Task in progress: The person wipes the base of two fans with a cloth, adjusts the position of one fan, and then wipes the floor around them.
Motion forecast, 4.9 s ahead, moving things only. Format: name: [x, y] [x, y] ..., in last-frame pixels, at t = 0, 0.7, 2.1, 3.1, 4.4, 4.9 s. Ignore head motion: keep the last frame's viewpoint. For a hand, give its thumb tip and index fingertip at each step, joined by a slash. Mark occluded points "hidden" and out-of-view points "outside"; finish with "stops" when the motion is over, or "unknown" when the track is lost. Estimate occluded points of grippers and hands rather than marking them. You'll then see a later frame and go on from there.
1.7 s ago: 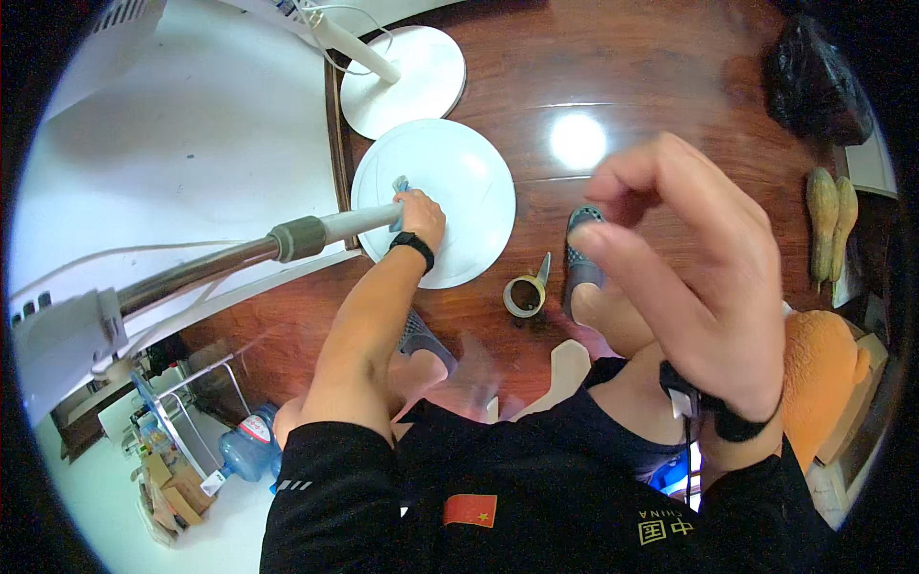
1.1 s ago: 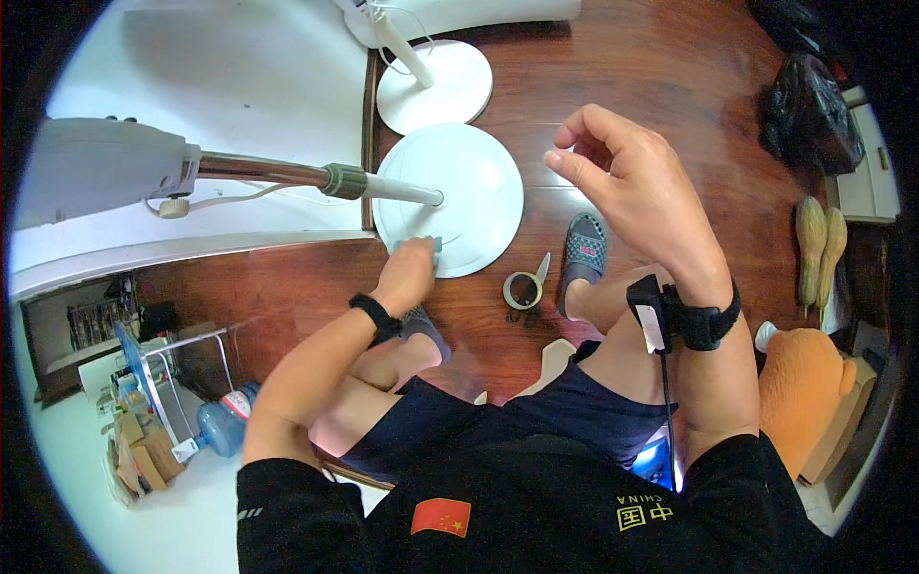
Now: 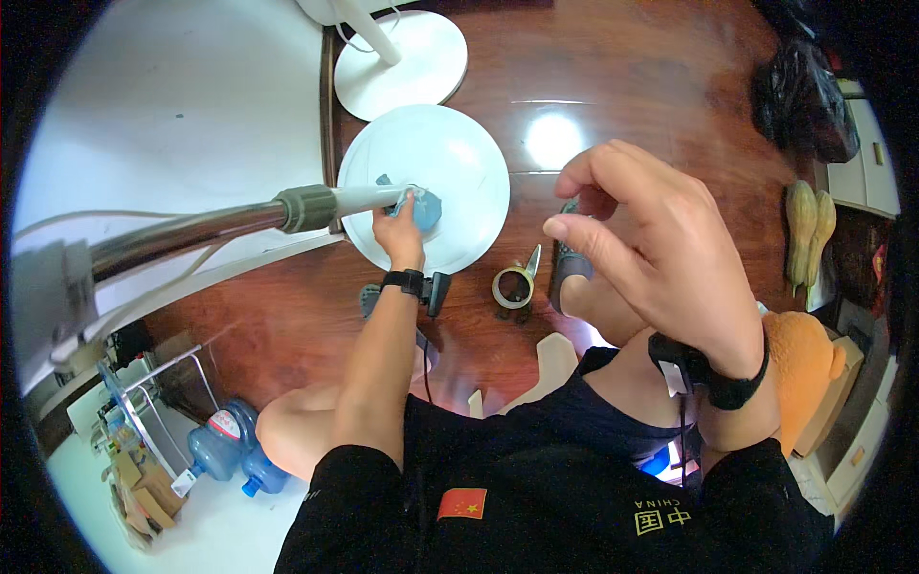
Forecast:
blue cleaning cloth: [424, 211] [404, 198] [428, 142] [402, 246] [367, 165] [369, 165]
left hand: [413, 192]/[396, 188] [392, 183]/[376, 182] [447, 171]/[440, 157] [399, 239]/[391, 241] [363, 172]/[357, 152] [367, 168]/[360, 161]
right hand: [566, 229]/[586, 196] [545, 274]/[561, 239] [558, 293]/[570, 254] [555, 272]/[573, 238] [533, 277]/[558, 244] [525, 279]/[543, 244]

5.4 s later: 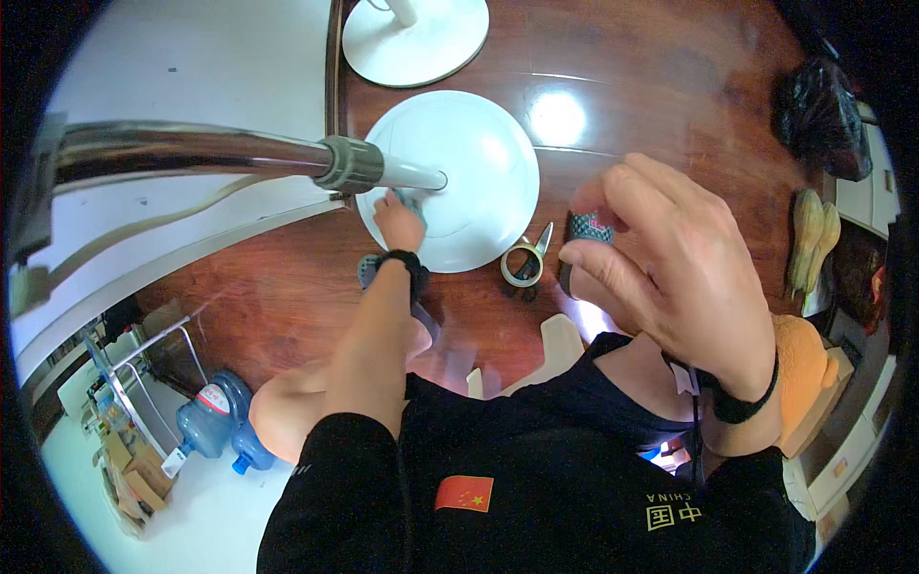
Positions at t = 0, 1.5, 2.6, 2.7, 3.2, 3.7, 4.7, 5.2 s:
blue cleaning cloth: [406, 201] [410, 112] [512, 138] [518, 168] [497, 312] [389, 310] hidden hidden
tall pedestal fan with chrome pole: [187, 151] [187, 151] [187, 151] [187, 151] [187, 151] [187, 151] [374, 42] [568, 72]
left hand: [412, 211]/[393, 189] [455, 109]/[427, 115] [520, 172]/[523, 162] [523, 199]/[524, 194] [516, 306]/[495, 280] [431, 288]/[396, 269] [449, 171]/[422, 168] [510, 169]/[473, 163]
right hand: [581, 255]/[606, 212] [711, 313]/[737, 249] [692, 278]/[710, 240] [674, 267]/[695, 231] [602, 252]/[600, 221] unknown

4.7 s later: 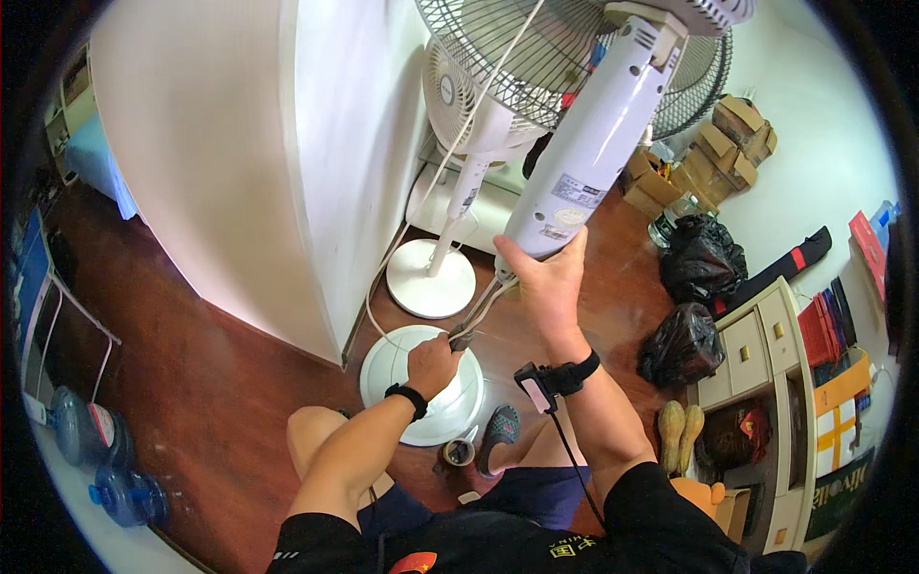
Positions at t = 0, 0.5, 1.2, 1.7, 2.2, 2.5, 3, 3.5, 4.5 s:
blue cleaning cloth: hidden hidden hidden hidden [529, 339] [505, 345] [522, 326] [518, 363] [523, 340]
tall pedestal fan with chrome pole: [498, 284] [541, 309] [636, 274] [638, 275] [637, 256] [630, 259] stops
left hand: [463, 351]/[446, 348] [492, 357]/[474, 352] [577, 314]/[567, 310] [584, 316]/[581, 313] [555, 324]/[536, 320] [512, 325]/[513, 324] [513, 324]/[525, 317] [502, 356]/[513, 348] [521, 321]/[518, 332]
right hand: [499, 239]/[547, 214] [568, 264]/[610, 235] [668, 230]/[692, 223] [662, 227]/[683, 223] [657, 217]/[682, 218] [641, 261]/[664, 249] [526, 346]/[538, 320] [527, 383]/[536, 375] [527, 340]/[536, 327]

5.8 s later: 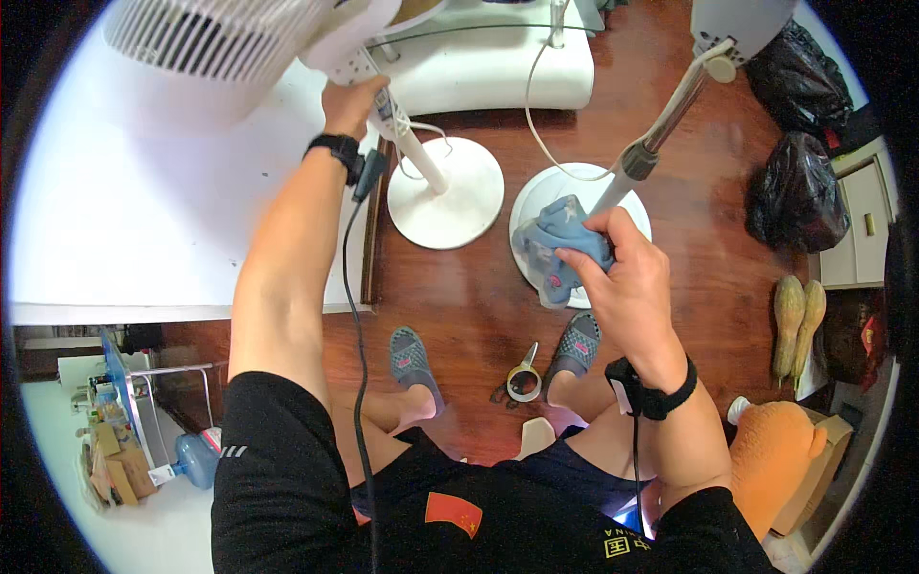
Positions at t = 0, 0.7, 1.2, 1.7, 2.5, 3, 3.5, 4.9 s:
blue cleaning cloth: [560, 244] [561, 247] [549, 285] [536, 340] [522, 344] [476, 242] [489, 203] [431, 301]
small white pedestal fan: [373, 98] [366, 180] stops
left hand: [389, 76]/[370, 69] [385, 162]/[359, 151] [402, 209]/[385, 207] [526, 314]/[538, 297] [517, 315]/[513, 304] [472, 264]/[466, 246] [498, 229]/[501, 207] [452, 322]/[437, 298]
right hand: [573, 248]/[597, 228] [566, 244]/[584, 219] [557, 271]/[569, 252] [549, 308]/[566, 285] [554, 322]/[553, 286] [554, 329]/[560, 289] [563, 353]/[569, 295] [546, 363]/[550, 298]

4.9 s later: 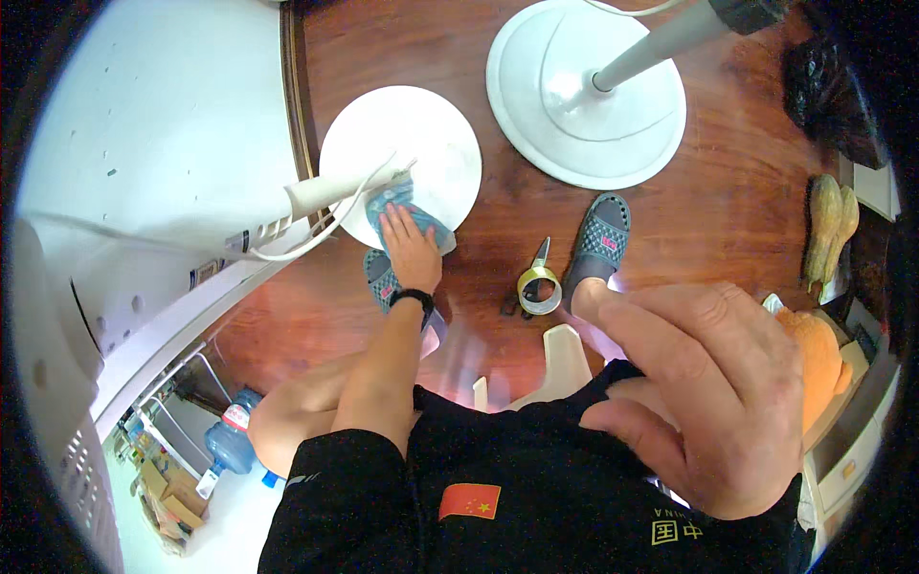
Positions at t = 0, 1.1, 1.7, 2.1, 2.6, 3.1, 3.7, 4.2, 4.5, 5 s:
blue cleaning cloth: [402, 210] [351, 169] [407, 195] [365, 193] [414, 203] [373, 216] [436, 121] [410, 202] [369, 213] [364, 105]
left hand: [435, 228]/[409, 204] [382, 174]/[353, 149] [426, 222]/[418, 187] [376, 187]/[353, 175] [461, 222]/[419, 190] [386, 226]/[368, 206] [463, 134]/[450, 111] [415, 239]/[429, 207] [363, 212]/[357, 187] [394, 161]/[379, 104]
right hand: [602, 420]/[617, 298] [593, 408]/[612, 305] [582, 394]/[608, 311] [571, 393]/[589, 291] [577, 395]/[604, 299] [579, 394]/[608, 300] [583, 388]/[608, 290] [588, 398]/[602, 316] [572, 401]/[583, 322] [563, 393]/[576, 280]

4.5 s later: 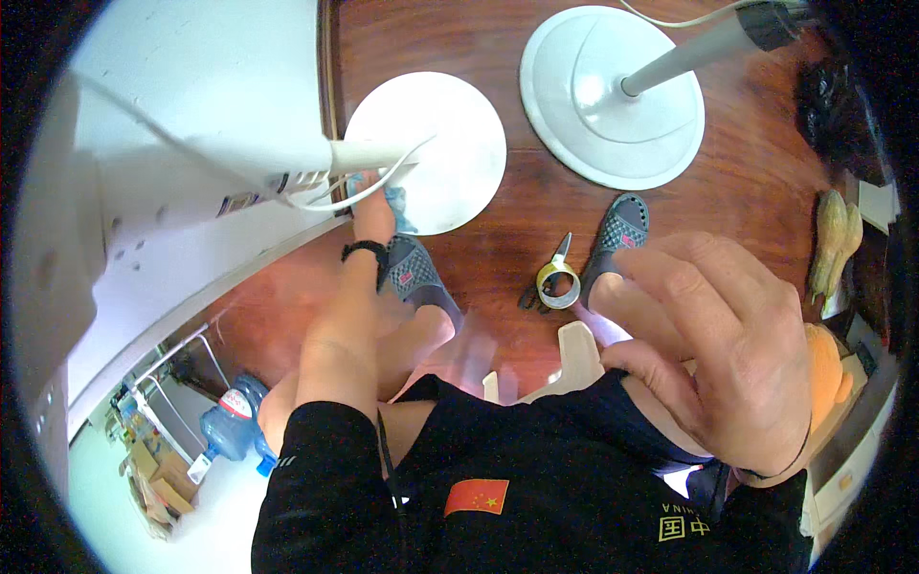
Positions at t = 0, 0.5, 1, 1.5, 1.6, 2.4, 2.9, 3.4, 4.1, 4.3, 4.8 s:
blue cleaning cloth: [385, 201] [389, 93] [385, 190] [453, 145] [457, 116] [467, 131] [409, 102] [456, 171] [349, 159] [358, 154] [451, 218]
left hand: [378, 199]/[374, 175] [415, 149]/[403, 93] [391, 200]/[377, 176] [474, 181]/[475, 149] [476, 146]/[473, 113] [500, 167]/[491, 127] [448, 91]/[407, 80] [468, 208]/[483, 178] [368, 167]/[359, 152] [390, 174]/[379, 167] [457, 215]/[441, 207]
right hand: [626, 357]/[639, 276] [618, 349]/[632, 238] [620, 357]/[631, 265] [653, 361]/[671, 268] [660, 358]/[675, 257] [664, 339]/[676, 235] [653, 338]/[667, 229] [646, 322]/[655, 247] [643, 323]/[657, 251] [656, 321]/[672, 274] [646, 322]/[660, 240]

